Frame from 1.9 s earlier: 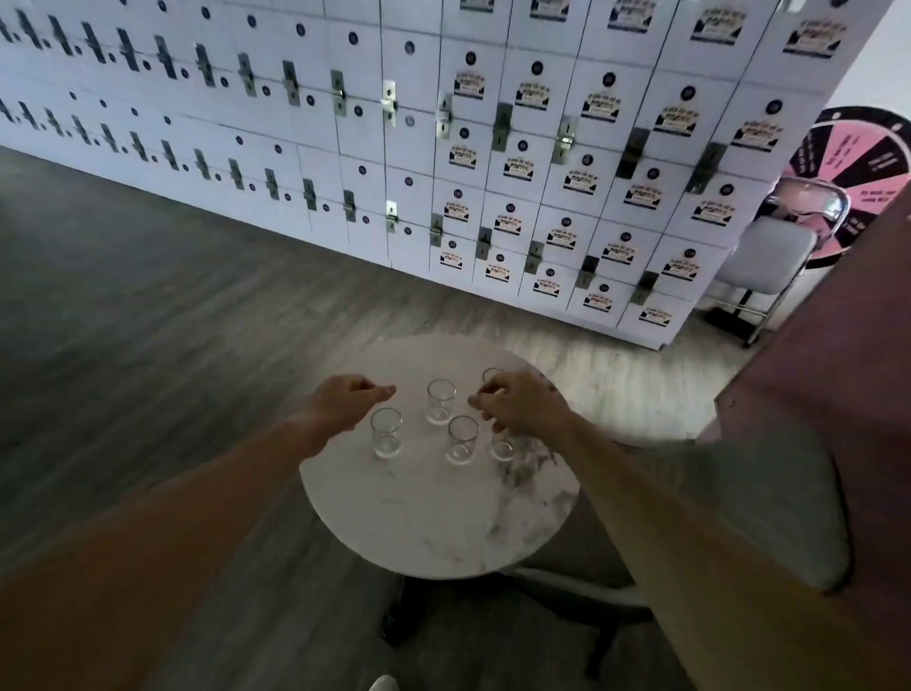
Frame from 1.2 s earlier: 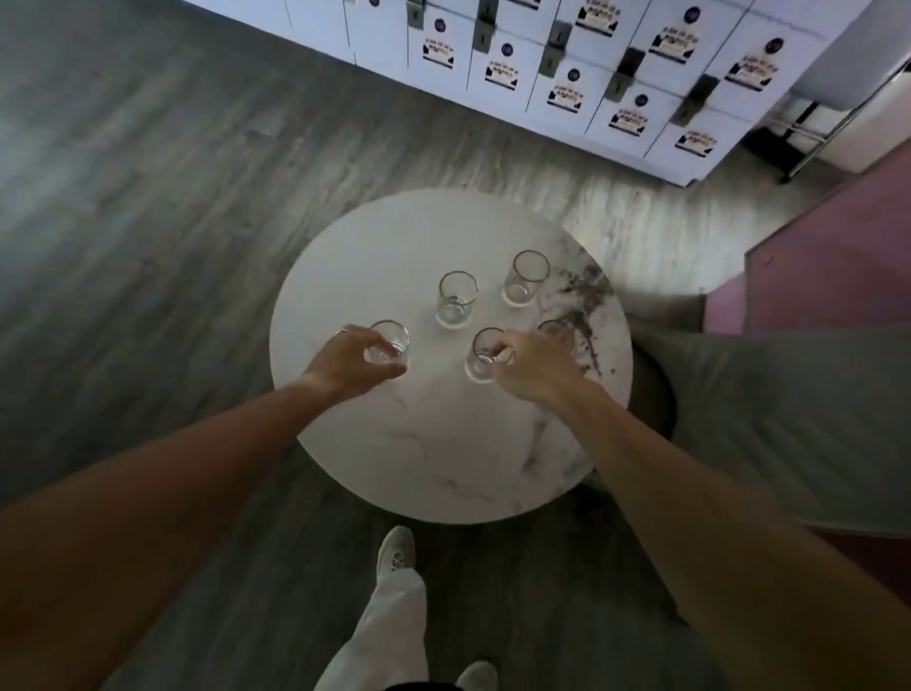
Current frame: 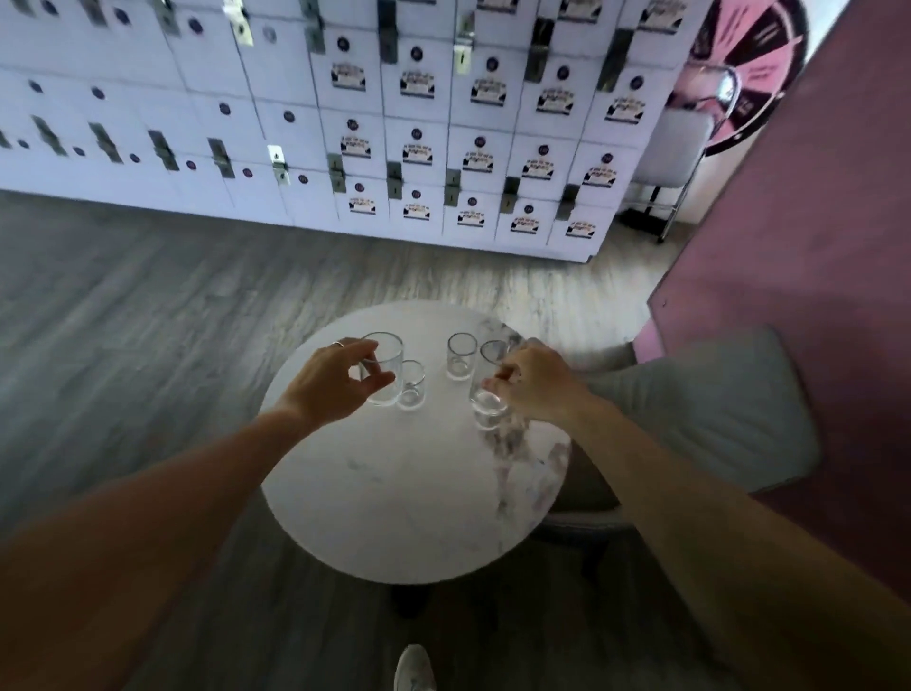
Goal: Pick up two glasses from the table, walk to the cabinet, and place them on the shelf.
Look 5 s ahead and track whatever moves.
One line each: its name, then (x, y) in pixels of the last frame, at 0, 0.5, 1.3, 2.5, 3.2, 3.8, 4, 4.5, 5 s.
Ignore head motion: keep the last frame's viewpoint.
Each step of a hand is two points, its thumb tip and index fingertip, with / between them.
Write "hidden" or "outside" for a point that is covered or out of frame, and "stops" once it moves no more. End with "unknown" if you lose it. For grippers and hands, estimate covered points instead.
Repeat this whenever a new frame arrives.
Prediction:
clear drinking glass: (382, 366) (833, 508) hidden hidden hidden hidden hidden hidden hidden
clear drinking glass: (491, 379) outside hidden hidden hidden hidden hidden hidden hidden
left hand: (394, 377)/(385, 353) (864, 535)/(846, 499) unknown
right hand: (490, 384)/(506, 388) outside unknown

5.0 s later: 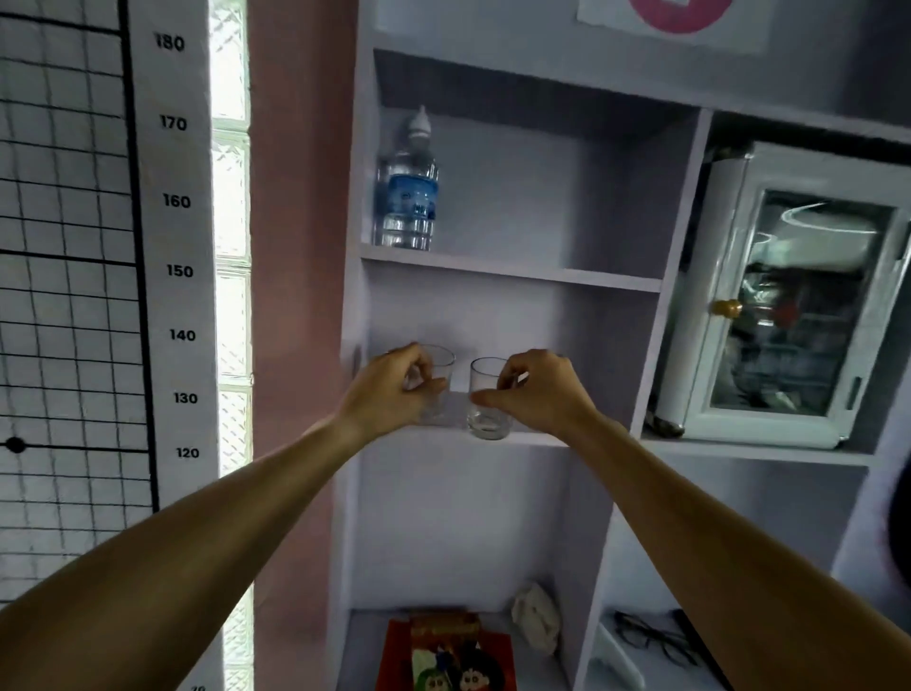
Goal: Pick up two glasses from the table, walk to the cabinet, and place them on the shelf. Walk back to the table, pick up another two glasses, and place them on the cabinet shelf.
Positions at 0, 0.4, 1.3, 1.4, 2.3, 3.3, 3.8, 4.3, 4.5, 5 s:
clear drinking glass: (431, 382) (426, 379) (411, 367) (412, 368) (402, 362) (423, 376) hidden hidden hidden hidden
clear drinking glass: (490, 398) (470, 383) (459, 373) (458, 371) (438, 365) (452, 376) hidden hidden hidden hidden
left hand: (445, 381)/(426, 382) (432, 374)/(420, 370) (409, 384)/(410, 384) (410, 387)/(410, 396) (420, 383)/(408, 389) (250, 495)/(244, 480) unknown
right hand: (470, 397)/(500, 397) (451, 381)/(473, 379) (439, 371)/(470, 352) (438, 369)/(466, 359) (431, 365)/(449, 353) (330, 440)/(347, 435) unknown

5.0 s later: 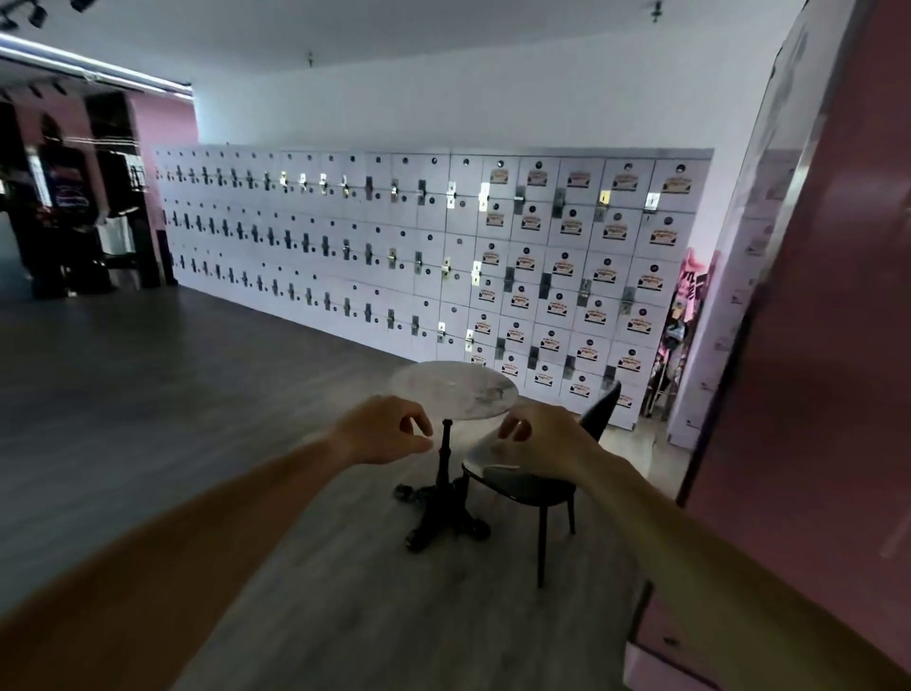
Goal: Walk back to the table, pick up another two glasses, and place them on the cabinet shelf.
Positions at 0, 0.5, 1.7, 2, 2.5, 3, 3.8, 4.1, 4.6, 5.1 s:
clear drinking glass: hidden hidden (451, 361) (451, 361) (452, 366) (458, 361) (513, 335) (525, 366) (549, 443) outside
clear drinking glass: hidden hidden (477, 372) (477, 372) (478, 376) (481, 370) (524, 352) (514, 384) (511, 495) outside
left hand: (431, 438)/(429, 434) (420, 375)/(419, 371) (446, 323)/(445, 321) (447, 337)/(447, 335) (450, 370)/(452, 368) (458, 363)/(456, 362) (509, 334)/(516, 336) (513, 357)/(527, 361) (526, 427)/(542, 430) (749, 680)/(764, 662)
right hand: (490, 441)/(498, 433) (460, 373)/(466, 367) (469, 324)/(473, 321) (472, 338)/(475, 337) (471, 373)/(475, 377) (477, 368)/(482, 369) (517, 345)/(519, 350) (505, 370)/(503, 376) (509, 472)/(488, 466) outside

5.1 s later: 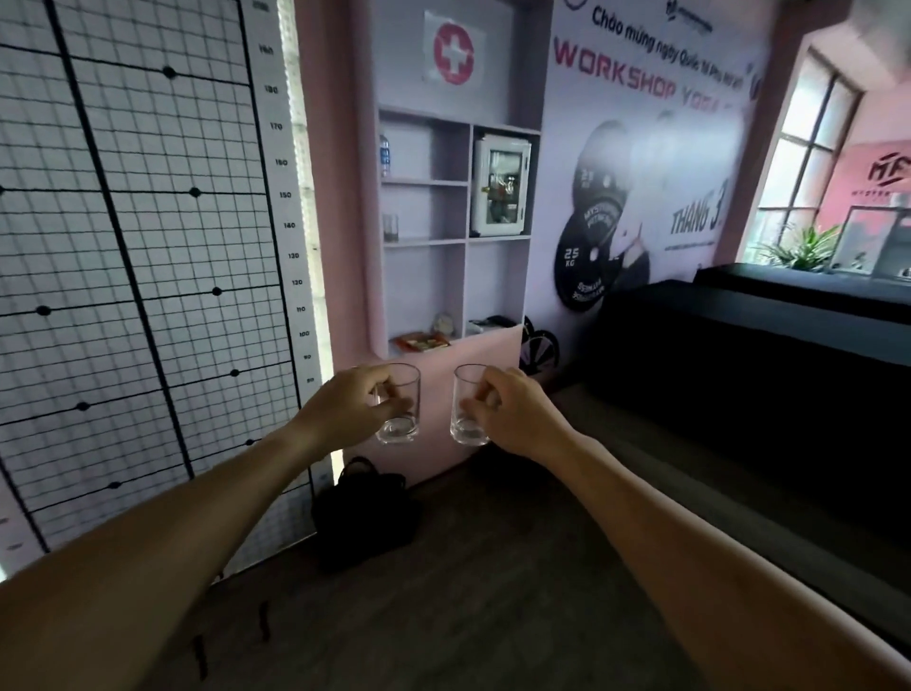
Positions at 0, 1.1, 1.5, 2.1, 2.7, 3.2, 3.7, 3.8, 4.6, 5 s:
clear drinking glass: (399, 403) (440, 280) (426, 249) (410, 233) (401, 227) (398, 225) stops
clear drinking glass: (473, 405) (478, 279) (456, 249) (429, 228) (416, 225) (413, 225) stops
left hand: (414, 405)/(399, 404) (449, 274)/(441, 277) (431, 245)/(424, 247) (414, 230)/(408, 232) (404, 224)/(402, 227) (404, 225)/(390, 215) (389, 225)/(385, 212) (389, 224)/(385, 213) (395, 235)/(389, 230) (379, 244)/(374, 243)
right hand: (462, 404)/(479, 404) (472, 276)/(479, 277) (452, 247)/(458, 249) (425, 228)/(429, 229) (411, 226)/(416, 226) (408, 225)/(408, 218) (406, 224)/(407, 214) (406, 225)/(408, 215) (404, 232)/(405, 228) (395, 237)/(397, 235)

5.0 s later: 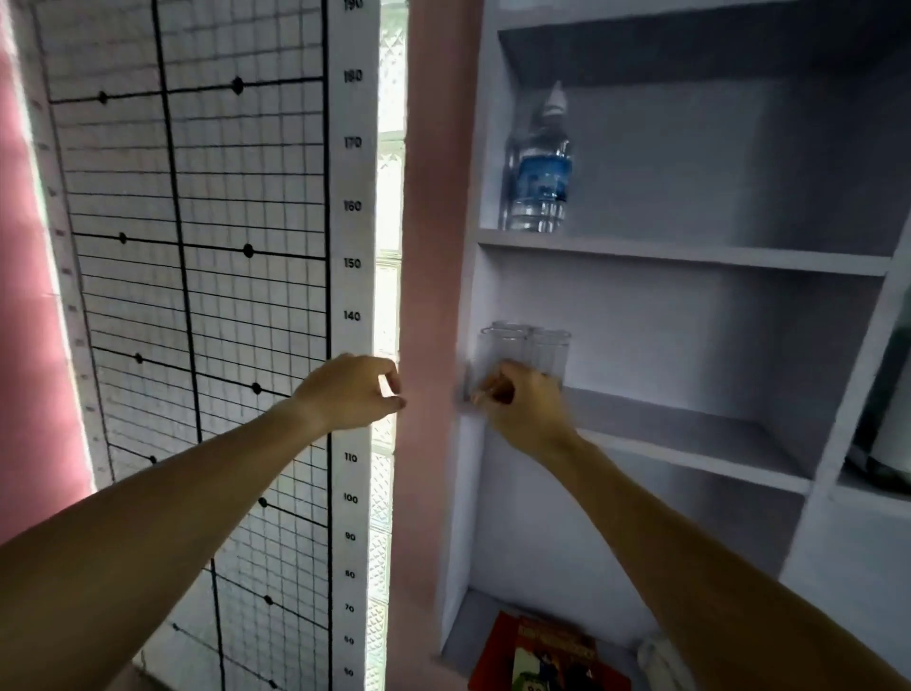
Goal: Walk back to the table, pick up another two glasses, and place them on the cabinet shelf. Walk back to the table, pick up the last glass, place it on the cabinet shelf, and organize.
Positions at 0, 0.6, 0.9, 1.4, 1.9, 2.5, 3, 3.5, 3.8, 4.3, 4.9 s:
left hand: (405, 404)/(397, 398) outside unknown
right hand: (482, 398)/(485, 395) outside unknown

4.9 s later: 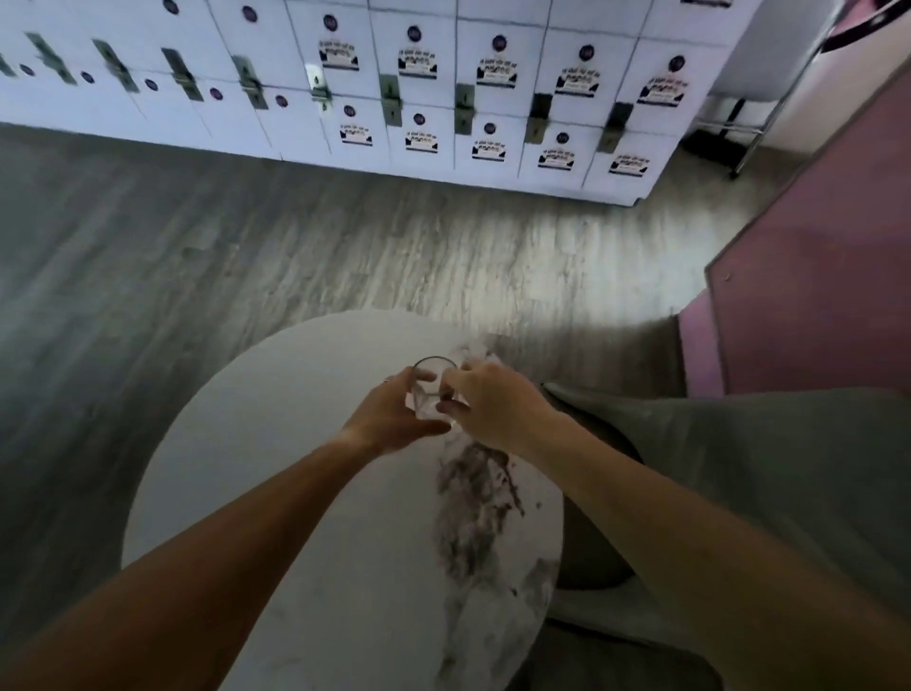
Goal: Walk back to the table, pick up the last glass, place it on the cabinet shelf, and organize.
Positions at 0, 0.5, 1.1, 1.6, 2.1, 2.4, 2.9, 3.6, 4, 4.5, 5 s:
clear drinking glass: (433, 388) outside hidden hidden hidden hidden hidden hidden hidden hidden hidden
left hand: (456, 424)/(441, 376) outside unknown
right hand: (446, 397)/(452, 382) outside unknown

